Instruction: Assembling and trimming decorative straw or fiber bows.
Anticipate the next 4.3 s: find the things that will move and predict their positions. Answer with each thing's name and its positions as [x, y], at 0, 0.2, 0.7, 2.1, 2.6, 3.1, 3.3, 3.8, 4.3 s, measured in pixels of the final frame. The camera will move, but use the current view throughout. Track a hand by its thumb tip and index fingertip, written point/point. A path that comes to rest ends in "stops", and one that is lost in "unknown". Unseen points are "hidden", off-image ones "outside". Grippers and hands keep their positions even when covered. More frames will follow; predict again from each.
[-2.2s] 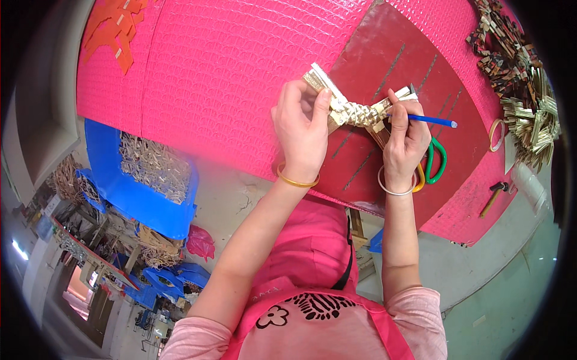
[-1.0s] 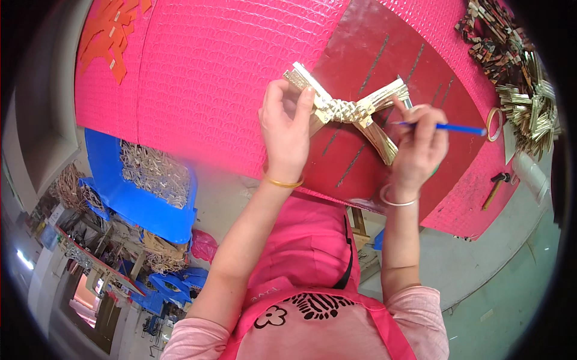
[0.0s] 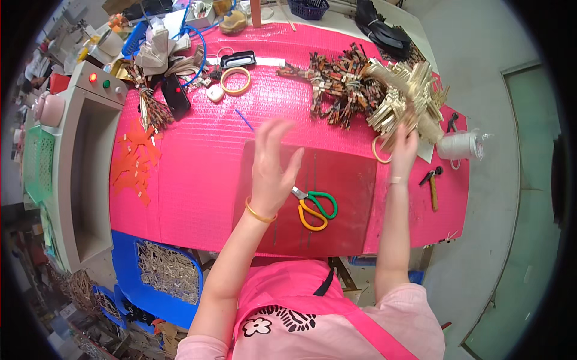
green and yellow scissors: [308, 202] [308, 202] [310, 201] [286, 109] stops
bundle of orange pattern pieces: [135, 164] [135, 164] [135, 164] [140, 163] [137, 175] [136, 176] [136, 173] [140, 177] [143, 176]
left hand: [297, 151]/[289, 130] [283, 199]/[284, 187] [249, 229]/[247, 222] [155, 177]/[143, 167] [147, 188]/[146, 190] [139, 187]/[145, 188] [141, 185]/[146, 185] stops
right hand: [400, 126]/[395, 127] [407, 115]/[416, 116] [323, 216]/[325, 191] [157, 128]/[164, 115] [147, 121]/[150, 113] [155, 143]/[151, 129] [157, 124]/[154, 111] [153, 180]/[155, 157] [154, 179]/[161, 167]

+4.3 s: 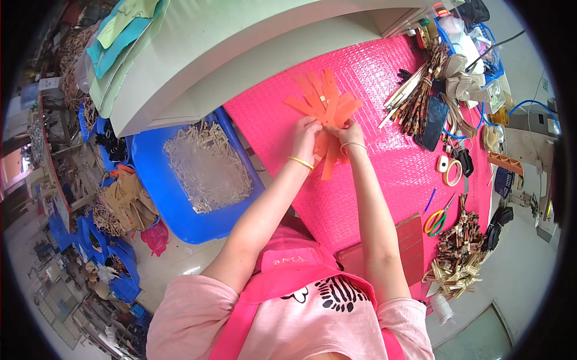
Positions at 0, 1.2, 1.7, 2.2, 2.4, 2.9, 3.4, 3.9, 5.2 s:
bundle of orange pattern pieces: [327, 117] [304, 145] [332, 225] [335, 200] [342, 202] [348, 223] [357, 220] [328, 222] [334, 195]
left hand: [318, 124]/[311, 115] [307, 139]/[314, 135] [347, 219]/[357, 212] [345, 175]/[358, 171] [349, 184]/[364, 172] [350, 187]/[363, 174] [333, 193]/[320, 155] [344, 194]/[353, 202] [341, 170]/[345, 170]
right hand: [326, 127]/[338, 122] [312, 140]/[310, 140] [319, 177]/[325, 163] [339, 194]/[347, 179] [343, 193]/[346, 183] [415, 175]/[413, 170] [353, 208]/[347, 197] [328, 216]/[335, 209] [373, 160]/[368, 151]

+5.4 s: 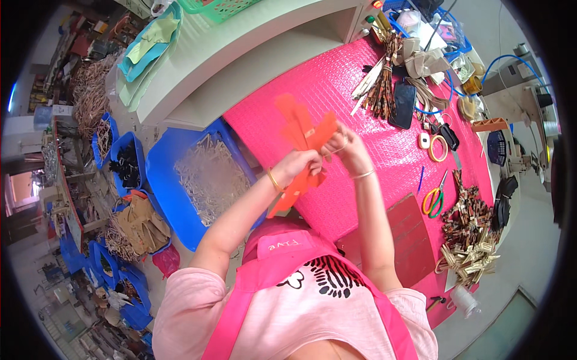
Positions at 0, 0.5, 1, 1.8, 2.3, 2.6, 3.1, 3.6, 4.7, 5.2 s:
bundle of orange pattern pieces: [305, 153] [288, 178] [303, 157] [269, 144] [308, 157] [304, 164] [314, 154] [333, 145] [361, 141] [351, 134]
rubber band: [335, 148] [344, 150] [356, 152] [311, 159] [310, 162] [308, 170] [327, 153] [337, 141] [364, 146] [348, 156]
left hand: [318, 159]/[323, 161] [309, 178]/[318, 180] [315, 169]/[321, 172] [294, 151]/[298, 153] [312, 187]/[335, 169] [256, 206]/[305, 171] [319, 171]/[331, 157] [337, 161]/[339, 141] [358, 166]/[357, 157] [353, 153]/[351, 130]
right hand: [334, 134]/[327, 119] [301, 208]/[270, 161] [359, 166]/[338, 117] [332, 196]/[327, 195] [323, 155]/[319, 147] [333, 162]/[330, 150] [349, 155]/[359, 155] [371, 161]/[372, 160] [380, 135]/[377, 139] [346, 177]/[353, 178]

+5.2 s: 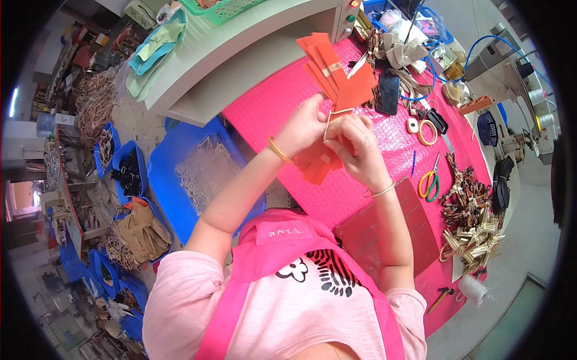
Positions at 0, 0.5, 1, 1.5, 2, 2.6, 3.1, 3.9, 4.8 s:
bundle of orange pattern pieces: [335, 108] [322, 100] [365, 99] [363, 130] [371, 166] [376, 165] [370, 135] [352, 130] outside
rubber band: [332, 121] [358, 99] [378, 116] [350, 117] [344, 145] [375, 170] [371, 139] [349, 136] hidden
left hand: [338, 124]/[336, 106] [326, 119]/[329, 93] [347, 129]/[344, 115] [326, 111]/[339, 115] [317, 105]/[325, 107] [323, 113]/[332, 115] [358, 131]/[367, 124] [349, 152]/[345, 145] [170, 145]/[174, 139]
right hand: [332, 140]/[339, 140] [421, 120]/[408, 94] [372, 108]/[392, 82] [367, 138]/[364, 115] [380, 173]/[382, 157] [388, 163]/[397, 151] [386, 128]/[395, 112] [354, 133]/[372, 108] [324, 198]/[320, 197]

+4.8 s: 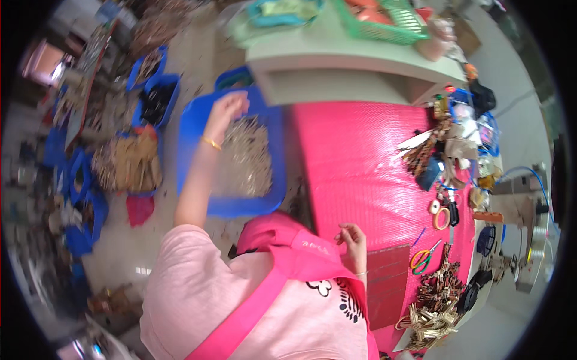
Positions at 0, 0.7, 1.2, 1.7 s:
left hand: [240, 103]/[245, 100] [192, 217]/[194, 212] [183, 165]/[187, 161] [167, 158]/[167, 153]
right hand: [343, 228]/[339, 225] [268, 177]/[261, 178] [212, 144]/[202, 137] [169, 147]/[185, 126]

